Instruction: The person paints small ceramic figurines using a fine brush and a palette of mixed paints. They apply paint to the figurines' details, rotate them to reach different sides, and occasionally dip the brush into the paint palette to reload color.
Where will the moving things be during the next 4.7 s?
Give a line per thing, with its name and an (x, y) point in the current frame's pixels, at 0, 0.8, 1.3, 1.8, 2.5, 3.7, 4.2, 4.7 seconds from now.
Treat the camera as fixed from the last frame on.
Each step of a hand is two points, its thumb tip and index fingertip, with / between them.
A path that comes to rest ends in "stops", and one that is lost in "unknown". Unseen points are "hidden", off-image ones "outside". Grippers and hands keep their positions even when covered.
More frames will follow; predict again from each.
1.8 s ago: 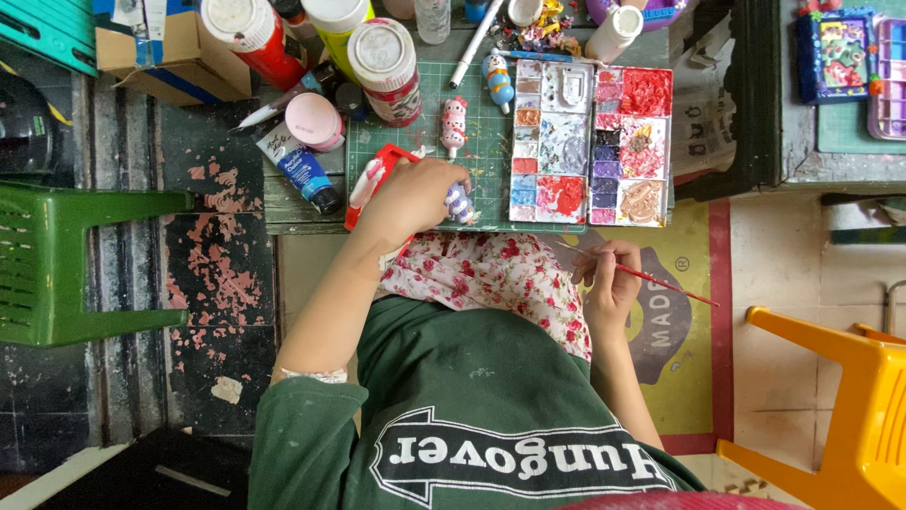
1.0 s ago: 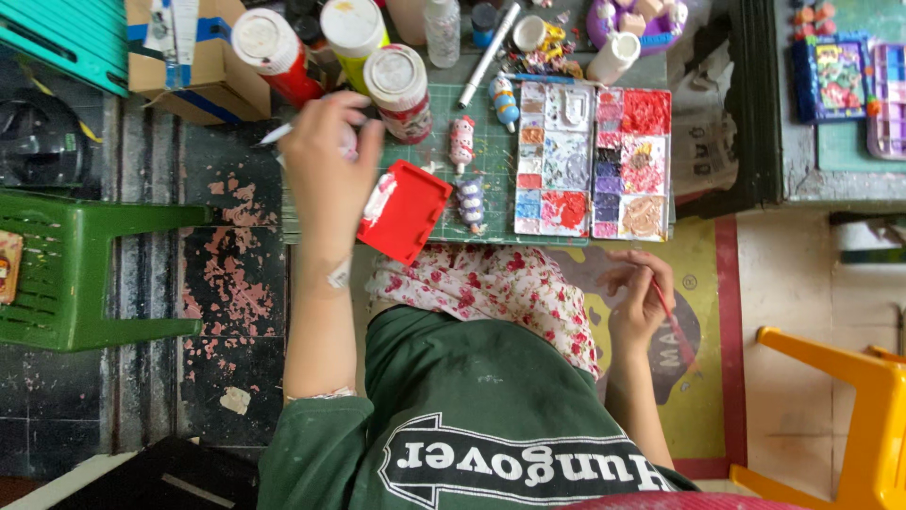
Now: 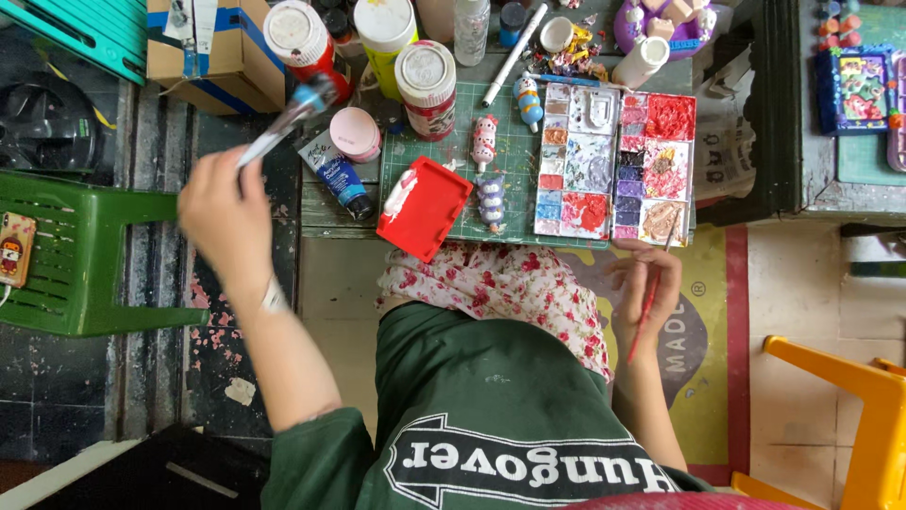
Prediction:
red-handled fine paintbrush: (653, 288) (625, 280) (643, 300) (594, 319) (581, 300) (600, 299) (641, 290) (770, 292)
dark paint tube with a light blue band: (283, 125) (591, 273) (628, 287) (597, 296) (585, 283) (603, 288) (644, 267) (781, 252)
black paint tube cap: (327, 88) (541, 248) (543, 298) (509, 305) (490, 300) (503, 317) (538, 290) (527, 275)
left hand: (254, 157)/(243, 154) (577, 356)/(581, 305) (550, 287)/(555, 313) (543, 326)/(546, 286) (511, 306)/(515, 287) (512, 306)/(516, 325) (561, 306)/(554, 274) (539, 285)/(543, 262)
right hand: (641, 261)/(643, 257) (571, 283)/(598, 270) (647, 283)/(630, 272) (566, 299)/(546, 289) (555, 283)/(538, 277) (586, 288)/(560, 282) (635, 268)/(607, 262) (799, 252)/(772, 238)

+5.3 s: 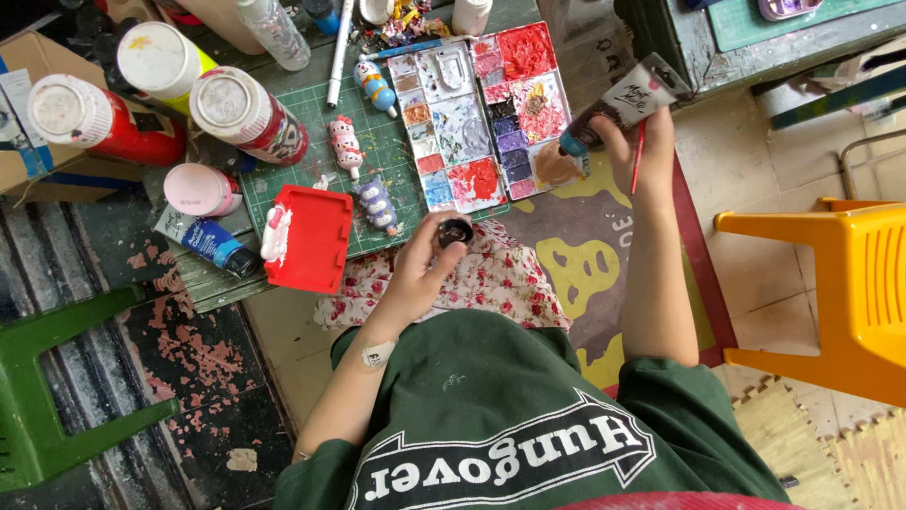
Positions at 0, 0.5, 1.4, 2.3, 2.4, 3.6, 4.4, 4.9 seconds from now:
red-handled fine paintbrush: (641, 135) (631, 129) (658, 138) (540, 233) (535, 230) (474, 240) (571, 190) (601, 197)
dark paint tube with a light blue band: (620, 108) (611, 114) (645, 113) (513, 221) (510, 218) (441, 214) (99, 236) (104, 214)
black paint tube cap: (454, 234) (463, 240) (451, 233) (435, 261) (431, 261) (370, 259) (102, 320) (89, 266)
left hand: (463, 246)/(465, 221) (474, 260)/(458, 221) (466, 252)/(453, 215) (443, 261)/(450, 240) (438, 251)/(455, 238) (396, 275)/(369, 243) (152, 301)/(103, 303) (139, 238)/(91, 232)
right hand: (594, 115)/(620, 89) (587, 117)/(614, 91) (640, 103)/(642, 96) (490, 236)/(493, 212) (482, 232)/(484, 210) (434, 215)/(427, 198) (589, 183)/(564, 169) (603, 175)/(588, 176)

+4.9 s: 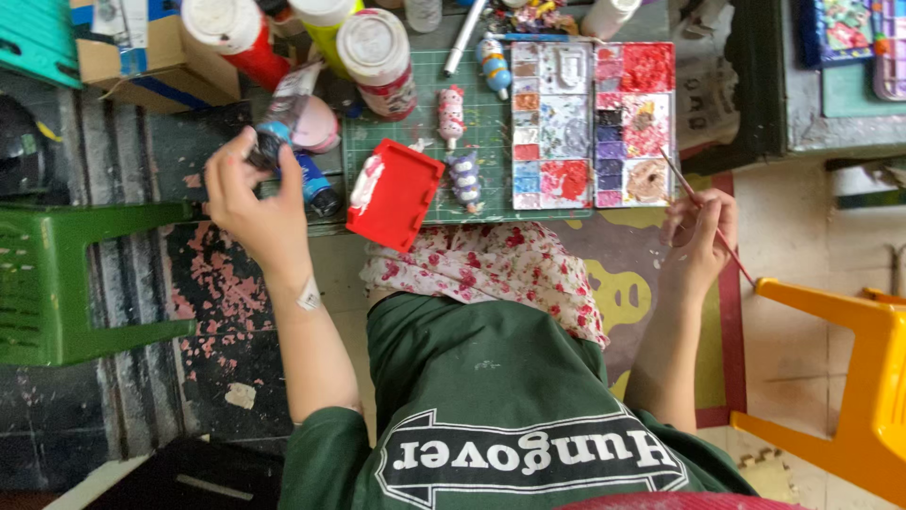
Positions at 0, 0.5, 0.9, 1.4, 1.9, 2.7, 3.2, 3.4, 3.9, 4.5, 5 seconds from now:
red-handled fine paintbrush: (709, 221) (743, 214) (738, 214) (744, 216) (739, 210) (749, 208) (742, 209) (740, 208) (740, 207) (757, 209) (749, 208)
dark paint tube with a light blue band: (283, 113) (297, 99) (298, 115) (305, 114) (325, 117) stops
black paint tube cap: (263, 156) (274, 136) (282, 164) (288, 165) (310, 166) stops
left hand: (281, 147)/(249, 130) (290, 109)/(262, 96) (292, 132)/(274, 121) (301, 137)/(282, 123) (315, 157)/(288, 140) (457, 197)/(454, 186) (458, 201)/(458, 189) (453, 200)/(452, 188) (453, 198)/(453, 186) (457, 201)/(459, 191) (460, 203)/(462, 190)
right hand: (718, 200)/(701, 198) (742, 198)/(744, 202) (734, 195)/(731, 198) (738, 198)/(733, 199) (741, 195)/(732, 196) (744, 194)/(734, 196) (740, 192)/(730, 192) stops

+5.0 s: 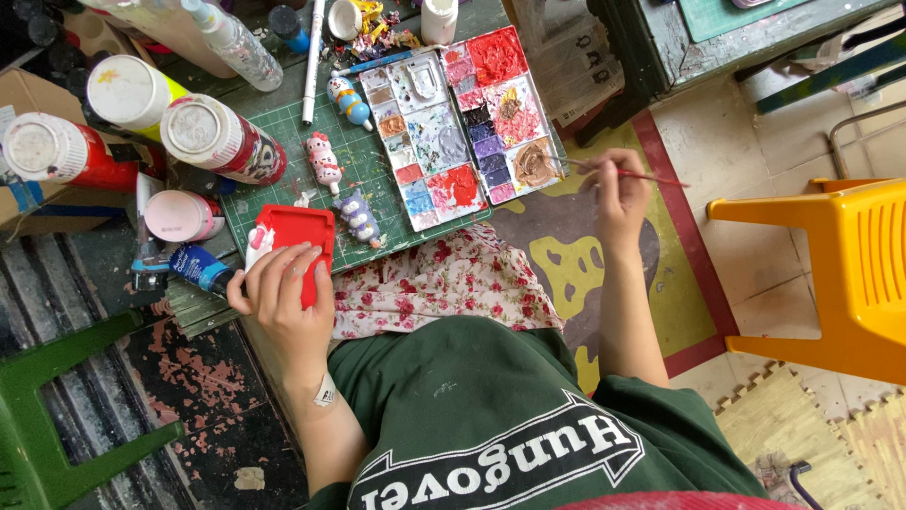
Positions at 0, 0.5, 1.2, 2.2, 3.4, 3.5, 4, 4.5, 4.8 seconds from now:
red-handled fine paintbrush: (614, 171) (609, 175) (604, 184) (611, 181) (613, 185) (610, 186) (606, 185) (608, 181) (596, 182)
left hand: (322, 262)/(316, 252) (326, 260)/(320, 252) (327, 259)/(323, 252) (343, 242)/(336, 208) (350, 237)/(348, 181) stops
right hand: (601, 164)/(591, 165) (598, 166)/(590, 167) (595, 181)/(591, 178) (608, 173)/(601, 174) (620, 174)/(611, 178) (618, 174)/(610, 178) (614, 171)/(605, 175) (606, 171)/(598, 175) (599, 170)/(591, 172)

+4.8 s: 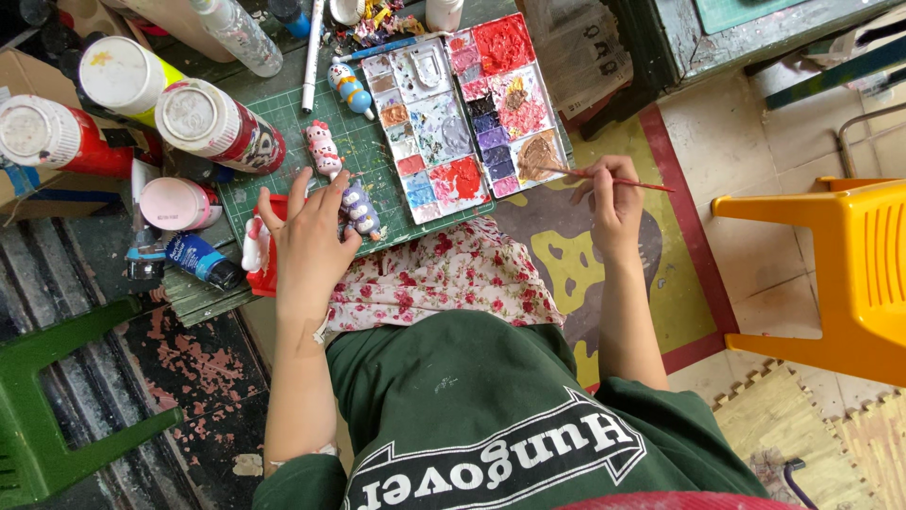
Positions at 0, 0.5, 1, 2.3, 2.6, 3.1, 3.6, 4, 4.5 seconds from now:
purple ceramic figurine: (361, 210) (361, 210) (361, 210) (364, 213) (369, 216) (367, 223) (354, 228) (356, 289) (344, 302)
red-handled fine paintbrush: (603, 177) (613, 173) (619, 177) (610, 190) (610, 190) (606, 195) (618, 198) (554, 255) (505, 287)
left hand: (351, 227)/(346, 172) (353, 229)/(346, 176) (351, 229)/(348, 175) (356, 233)/(351, 178) (368, 236)/(360, 193) (372, 244)/(353, 201) (354, 246)/(331, 215) (360, 307)/(330, 280) (351, 312)/(322, 284)
right hand: (607, 164)/(599, 166) (620, 160)/(609, 163) (620, 165)/(609, 168) (612, 182)/(603, 178) (605, 183)/(595, 181) (601, 189)/(593, 185) (602, 185)/(609, 180) (543, 248)/(533, 240) (477, 289)/(478, 279)

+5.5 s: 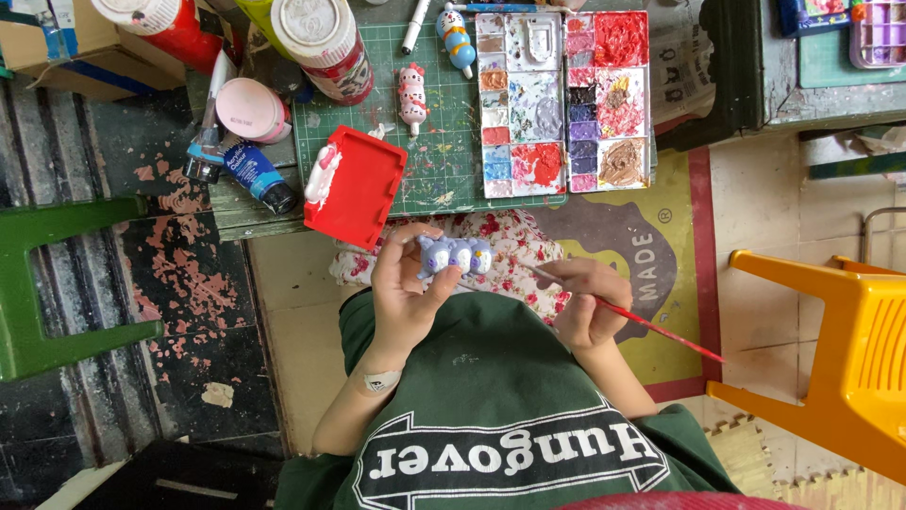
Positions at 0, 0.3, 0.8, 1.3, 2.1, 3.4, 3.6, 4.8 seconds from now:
purple ceramic figurine: (454, 256) (458, 257) (458, 253) (462, 252) (473, 256) (478, 259) stops
left hand: (457, 271)/(435, 232) (458, 271)/(437, 232) (460, 268)/(439, 232) (459, 268)/(438, 231) (477, 277)/(453, 244) (480, 275)/(458, 251) stops
right hand: (587, 291)/(580, 278) (579, 286)/(570, 278) (586, 286)/(576, 275) (582, 290)/(573, 280) (576, 286)/(575, 281) (572, 283)/(572, 273) (569, 281)/(571, 272) (584, 275)/(582, 269)

